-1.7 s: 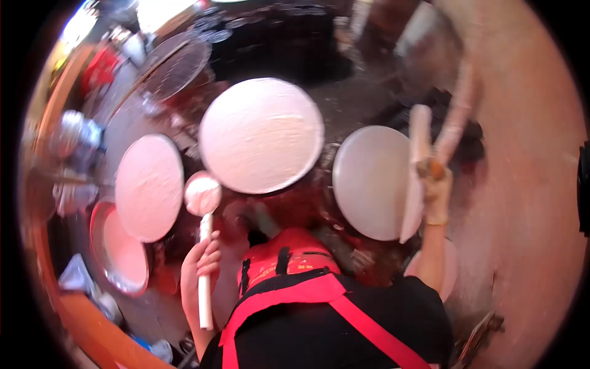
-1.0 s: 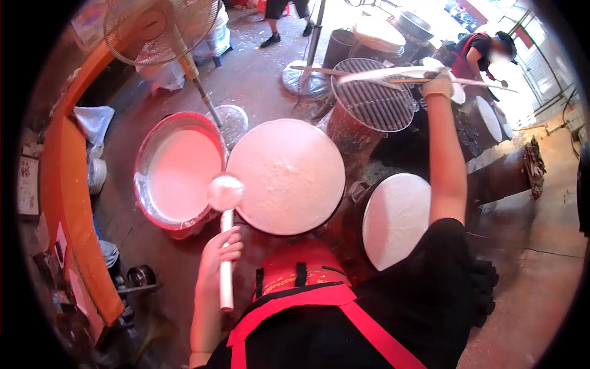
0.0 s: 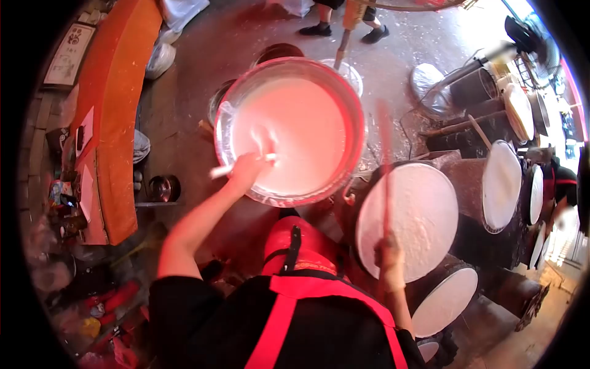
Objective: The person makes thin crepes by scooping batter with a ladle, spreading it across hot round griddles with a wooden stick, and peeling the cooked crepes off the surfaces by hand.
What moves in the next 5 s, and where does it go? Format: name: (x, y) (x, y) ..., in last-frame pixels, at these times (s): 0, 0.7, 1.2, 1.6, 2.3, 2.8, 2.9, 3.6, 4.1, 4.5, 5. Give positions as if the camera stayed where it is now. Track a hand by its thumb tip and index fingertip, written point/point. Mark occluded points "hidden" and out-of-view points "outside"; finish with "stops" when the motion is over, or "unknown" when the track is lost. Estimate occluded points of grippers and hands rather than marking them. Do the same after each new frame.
metal ladle with white handle: (254, 163) (284, 147) (147, 155) (305, 328) outside outside outside outside (397, 364) (388, 368) outside
long flat wooden stick: (386, 189) (305, 170) (368, 182) (381, 308) outside outside outside outside outside outside outside
left hand: (258, 163)/(258, 154) (280, 135)/(284, 142) (140, 124)/(172, 148) (313, 326)/(309, 330) outside outside outside outside outside/(387, 368) outside outside
right hand: (389, 235)/(386, 225) (318, 230)/(323, 205) (366, 268)/(380, 265) (340, 338)/(357, 339) outside outside outside outside outside outside outside

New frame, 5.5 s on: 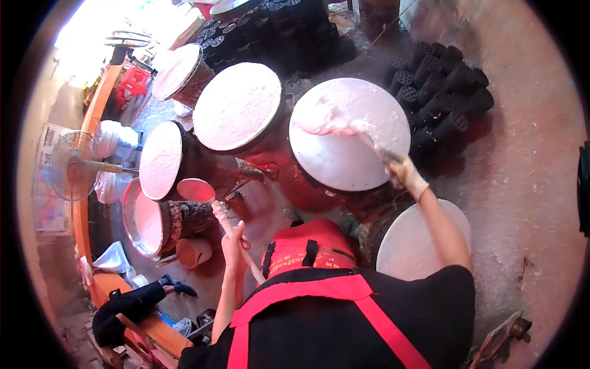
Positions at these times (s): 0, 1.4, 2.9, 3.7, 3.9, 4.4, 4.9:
metal ladle with white handle: (227, 224) (180, 225) (236, 218) (262, 211) (290, 185) (244, 202) (178, 217)
long flat wooden stick: (371, 144) (283, 152) (356, 207) (348, 190) (357, 214) (345, 208) (260, 195)
left hand: (241, 223)/(242, 234) (189, 235)/(191, 234) (242, 222)/(248, 221) (268, 211)/(268, 213) (296, 187)/(296, 190) (251, 197)/(254, 203) (179, 219)/(181, 220)
right hand: (382, 158)/(376, 151) (275, 154)/(285, 149) (344, 209)/(354, 198) (350, 215)/(356, 204) (348, 230)/(357, 220) (339, 219)/(342, 210) (263, 226)/(274, 213)

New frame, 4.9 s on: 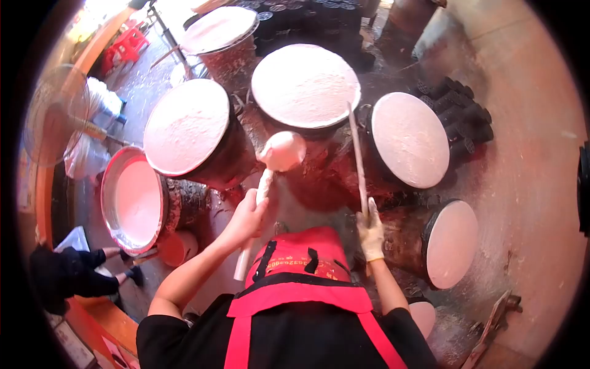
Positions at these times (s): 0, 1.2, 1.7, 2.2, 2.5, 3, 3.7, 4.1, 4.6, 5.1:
metal ladle with white handle: (263, 196) (207, 157) (137, 111) (145, 89) (218, 59) (332, 76) (261, 91) (209, 152) (217, 167) (248, 187)
long flat wooden stick: (360, 180) outside (252, 12) (259, 18) (278, 37) (368, 111) (341, 103) (322, 83) (310, 75) (314, 77)
thin round crepe: (305, 86) (278, 9) (219, 29) stops
left hand: (266, 197)/(263, 200) (202, 154)/(213, 153) (137, 109)/(142, 109) (148, 87)/(152, 88) (223, 56)/(223, 57) (335, 77)/(328, 75) (275, 94)/(271, 101) (223, 148)/(220, 163) (226, 158)/(227, 169) (252, 174)/(256, 179)
right hand: (363, 212)/(373, 199) outside (242, 18)/(245, 20) (253, 24)/(252, 31) (323, 64)/(315, 57) (375, 139)/(375, 127) (335, 112)/(341, 105) (327, 89)/(327, 84) (310, 81)/(311, 75) (321, 86)/(318, 83)

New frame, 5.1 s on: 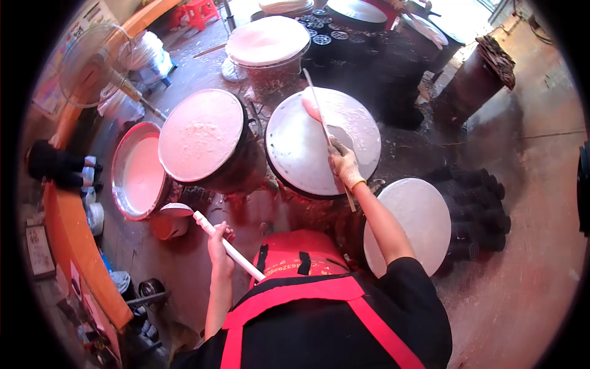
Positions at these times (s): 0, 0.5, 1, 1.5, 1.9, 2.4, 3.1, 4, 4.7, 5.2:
metal ladle with white handle: (214, 233) (213, 238) (216, 233) (203, 201) (159, 229) (154, 238) (169, 237) (216, 226) (229, 224) (220, 220)
long flat wooden stick: (329, 138) (333, 144) (328, 173) (314, 215) (253, 147) (274, 177) (255, 175) (312, 205) (334, 157) (345, 203)
left hand: (222, 223)/(224, 229) (222, 226)/(223, 221) (228, 223)/(229, 219) (215, 204)/(216, 210) (168, 228)/(172, 223) (161, 236)/(165, 233) (178, 235)/(183, 234) (227, 227)/(228, 227) (235, 225)/(237, 226) (227, 225)/(229, 224)
right hand: (332, 151)/(332, 145) (347, 157)/(343, 151) (352, 187)/(346, 180) (329, 253)/(327, 242) (249, 160)/(254, 154) (271, 178)/(278, 172) (249, 182)/(259, 174) (321, 228)/(321, 218) (336, 182)/(346, 172) (330, 204)/(340, 197)

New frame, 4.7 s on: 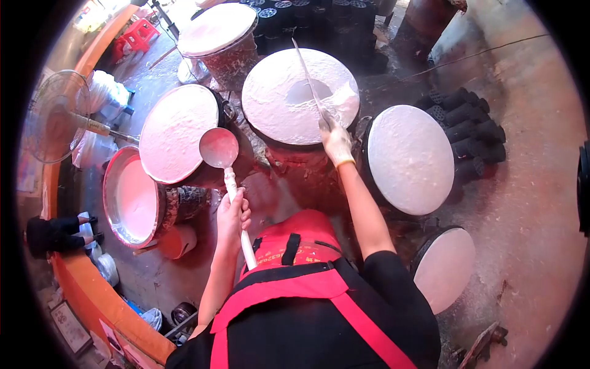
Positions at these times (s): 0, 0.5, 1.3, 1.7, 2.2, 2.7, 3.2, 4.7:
metal ladle with white handle: (233, 194) (224, 195) (232, 194) (265, 133) (233, 148) (216, 238) (183, 266) (124, 239)
long flat wooden stick: (316, 101) (341, 142) (315, 125) (319, 157) (323, 144) (283, 157) (163, 187) (121, 170)
left hand: (240, 192)/(243, 194) (232, 197)/(234, 196) (239, 191)/(237, 195) (270, 131)/(268, 133) (238, 141)/(241, 144) (219, 232)/(221, 234) (181, 260)/(184, 260) (123, 234)/(126, 236)
right hand: (326, 123)/(332, 112) (328, 147)/(335, 139) (325, 145)/(326, 138) (315, 183)/(321, 173) (324, 158)/(326, 148) (309, 183)/(307, 171) (204, 188)/(200, 178) (140, 161)/(143, 155)

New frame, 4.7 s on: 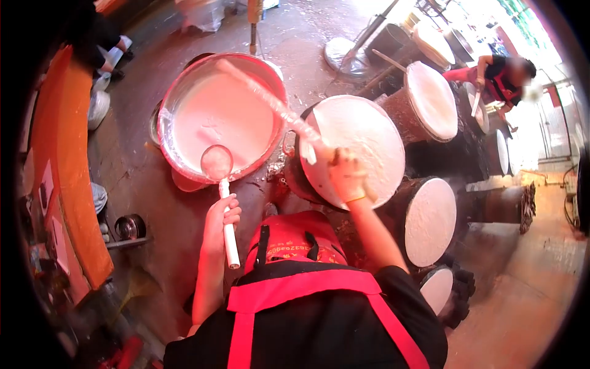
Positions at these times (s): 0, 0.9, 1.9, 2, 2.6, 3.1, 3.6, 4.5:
metal ladle with white handle: (225, 201) (295, 181) (199, 116) (210, 135) (152, 64) (184, 75) (402, 166) (298, 163)
long flat wooden stick: (290, 120) (467, 134) (226, 94) (224, 114) (218, 98) (268, 98) (418, 190) (366, 210)
thin round crepe: (353, 150) (433, 95) (434, 100) stops
left hand: (231, 196)/(230, 199) (295, 176)/(300, 175) (192, 134)/(193, 129) (206, 139)/(208, 139) (151, 46)/(158, 57) (190, 66)/(189, 80) (377, 175)/(378, 160) (303, 169)/(297, 173)
right hand: (333, 155)/(341, 153) (461, 129)/(459, 130) (247, 142)/(246, 120) (237, 147)/(236, 126) (249, 177)/(245, 150) (282, 182)/(289, 157) (400, 227)/(408, 213) (358, 212)/(366, 208)

